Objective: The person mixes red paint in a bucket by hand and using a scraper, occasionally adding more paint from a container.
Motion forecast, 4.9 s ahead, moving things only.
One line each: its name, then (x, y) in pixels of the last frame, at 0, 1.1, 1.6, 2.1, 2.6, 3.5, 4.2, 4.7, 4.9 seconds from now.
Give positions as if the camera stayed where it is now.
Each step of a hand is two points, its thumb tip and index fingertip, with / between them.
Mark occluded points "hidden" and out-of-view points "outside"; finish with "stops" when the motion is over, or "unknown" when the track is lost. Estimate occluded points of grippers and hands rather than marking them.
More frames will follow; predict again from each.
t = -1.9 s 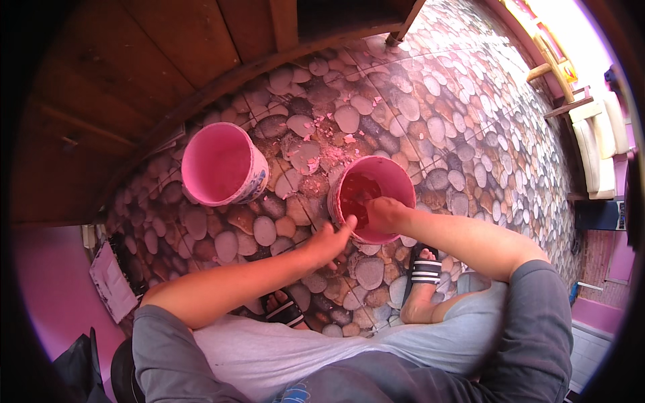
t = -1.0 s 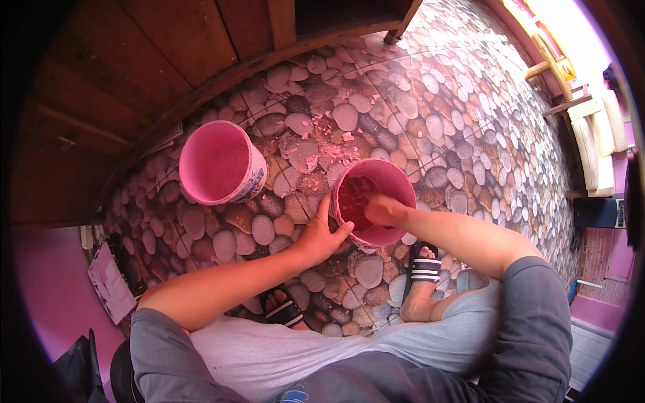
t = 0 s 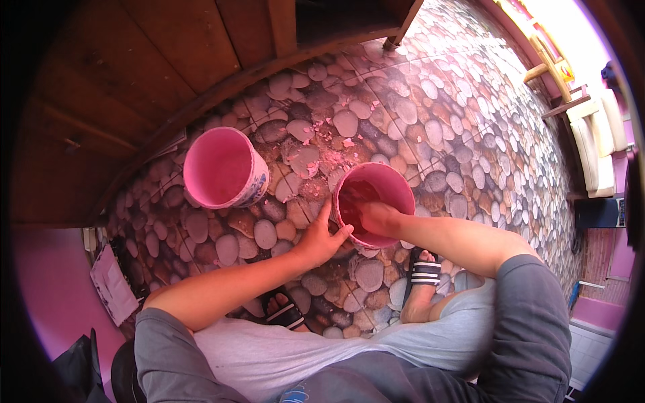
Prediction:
pink-lined paint bucket with red bottom: (372, 205) (374, 192) (367, 197) (371, 197) (370, 197) (369, 201) (338, 219) (329, 220) (329, 220)
paint scraper with dark handle: (359, 207) hidden (363, 195) (363, 198) (362, 200) (368, 196) (344, 201) (339, 213) (334, 218)
left hand: (350, 229)/(331, 196) (344, 196)/(331, 173) (340, 205)/(329, 185) (341, 203)/(335, 184) (343, 205)/(336, 188) (344, 218)/(332, 200) (304, 231)/(298, 209) (299, 240)/(286, 207) (299, 240)/(286, 207)
right hand: (363, 216)/(356, 210) (365, 208)/(363, 209) (377, 211)/(383, 208) (369, 212)/(368, 203) (372, 214)/(372, 211) (378, 208)/(377, 207) (359, 208)/(359, 206) (351, 225)/(345, 217) (345, 230)/(339, 222)

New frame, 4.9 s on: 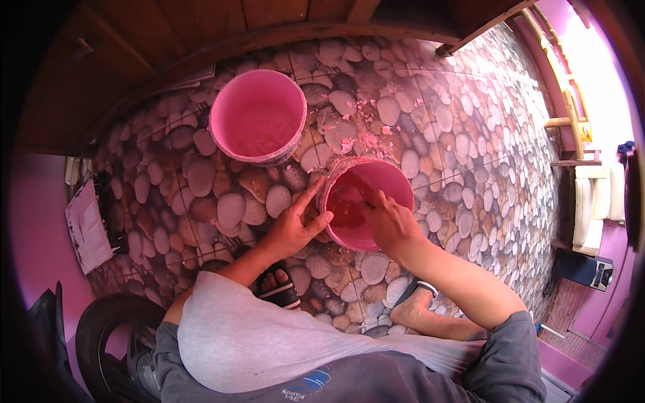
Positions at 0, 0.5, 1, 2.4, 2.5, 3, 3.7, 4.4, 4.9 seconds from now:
paint scraper with dark handle: (366, 203) (357, 201) (358, 201) (353, 192) (353, 191) (362, 198) (364, 209) (368, 208) (371, 207)
right hand: (375, 218)/(369, 207) (376, 218)/(371, 209) (370, 214)/(369, 209) (361, 212)/(356, 201) (363, 210)/(359, 201) (372, 217)/(365, 205) (378, 216)/(375, 208) (376, 214)/(380, 216) (376, 216)/(376, 214)

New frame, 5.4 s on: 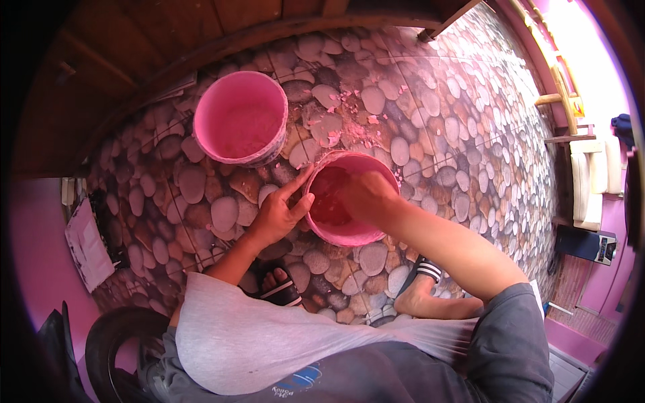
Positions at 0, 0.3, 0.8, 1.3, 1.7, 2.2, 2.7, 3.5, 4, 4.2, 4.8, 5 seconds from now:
paint scraper with dark handle: (344, 184) (337, 200) (343, 217) (357, 174) (362, 180) (351, 186) (351, 179) (348, 186) (346, 186) (350, 184) (347, 184) (342, 185)
left hand: (313, 198)/(310, 167) (312, 192)/(313, 164) (314, 195)/(317, 166) (316, 199)/(317, 169) (319, 202)/(306, 171) (321, 210)/(311, 182) (321, 209)/(310, 181) (322, 211)/(312, 182) (320, 210)/(311, 184) (321, 210)/(311, 185) stops
right hand: (354, 198)/(347, 195) (353, 207)/(346, 203) (358, 217)/(360, 216) (374, 204)/(374, 204) (372, 201)/(372, 201) (365, 190)/(361, 189) (364, 194)/(359, 189) (364, 204)/(363, 202) (362, 202)/(362, 203) (362, 200)/(362, 200) (355, 201)/(354, 202) (358, 199)/(357, 196)

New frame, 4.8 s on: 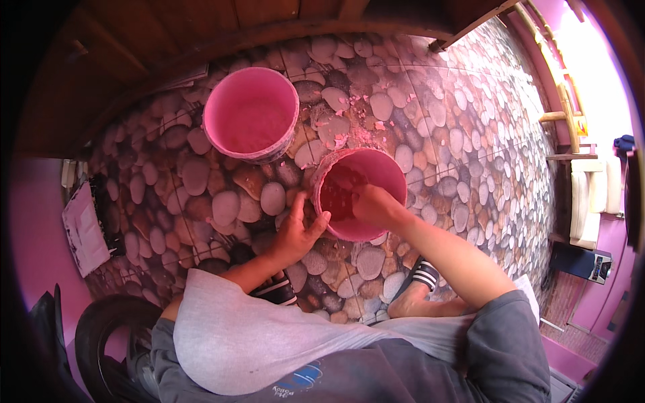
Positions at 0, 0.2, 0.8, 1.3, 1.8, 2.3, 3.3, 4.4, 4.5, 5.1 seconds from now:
paint scraper with dark handle: (350, 187) (345, 188) (354, 186) (351, 192) (351, 194) (354, 199) (354, 200) (356, 194) stops
right hand: (357, 205)/(355, 206) (360, 203)/(359, 200) (358, 200)/(355, 198) (367, 196)/(359, 191) (364, 199)/(359, 195) (370, 204)/(367, 204) (377, 206)/(366, 200) (373, 202)/(358, 197) (376, 203)/(357, 196) (371, 202)/(365, 193)

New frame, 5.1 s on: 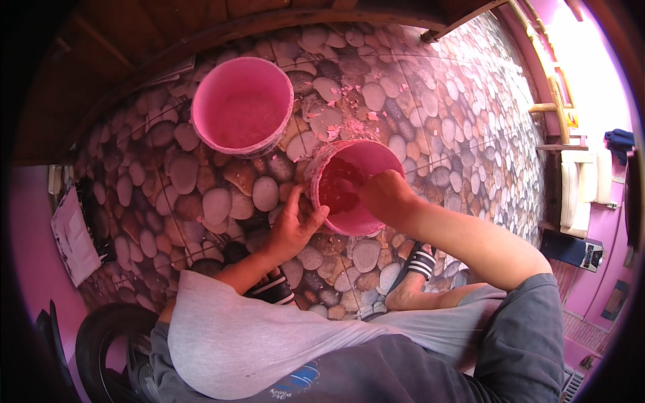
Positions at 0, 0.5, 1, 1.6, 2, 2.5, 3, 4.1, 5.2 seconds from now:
pink-lined paint bucket with red bottom: (357, 187) (358, 188) (358, 188) (349, 187) (347, 187) (360, 185) outside (238, 66) (347, 173)
paint scraper with dark handle: (351, 187) (359, 163) (352, 182) (391, 172) (425, 163) (477, 150) outside (318, 53) (382, 92)
left hand: (323, 210)/(316, 185) (326, 210)/(316, 184) (325, 206)/(316, 180) (311, 179)/(308, 155) (310, 180)/(308, 156) (320, 189)/(318, 151) (189, 107)/(180, 44) (190, 142)/(163, 99) (312, 200)/(310, 195)
right hand: (368, 195)/(361, 186) (367, 192)/(368, 190) (360, 196)/(361, 194) (349, 196)/(344, 192) (354, 204)/(352, 198) (473, 163)/(466, 157) outside/(349, 8) (267, 121)/(292, 70) (397, 121)/(407, 132)

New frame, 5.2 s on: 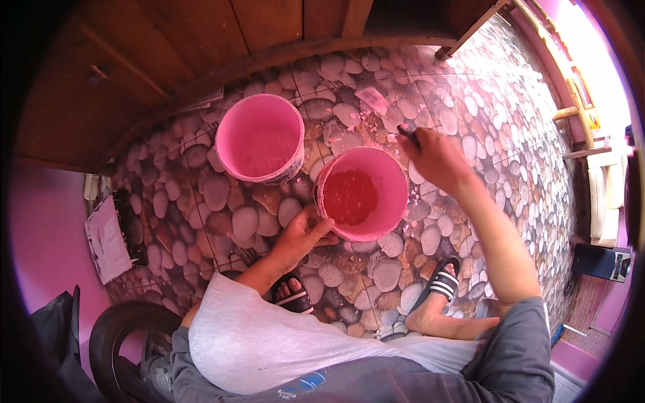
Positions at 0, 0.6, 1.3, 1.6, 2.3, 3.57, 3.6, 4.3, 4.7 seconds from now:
paint scraper with dark handle: (388, 114) (359, 197) (355, 197) (354, 198) (348, 201) (359, 197) (362, 196) (358, 184) (365, 185)
left hand: (328, 218)/(328, 214) (339, 229)/(325, 191) (341, 228)/(327, 190) (341, 229)/(328, 190) (337, 224)/(322, 188) (335, 219)/(323, 189) (335, 220)/(323, 190) (339, 224)/(325, 193) (338, 213)/(326, 187)
right hand: (403, 140)/(416, 151) (378, 218)/(367, 198) (372, 219)/(358, 195) (372, 217)/(361, 199) (362, 219)/(358, 208) (376, 209)/(371, 203) (377, 208)/(372, 201) (372, 216)/(368, 205) (378, 207)/(377, 198)

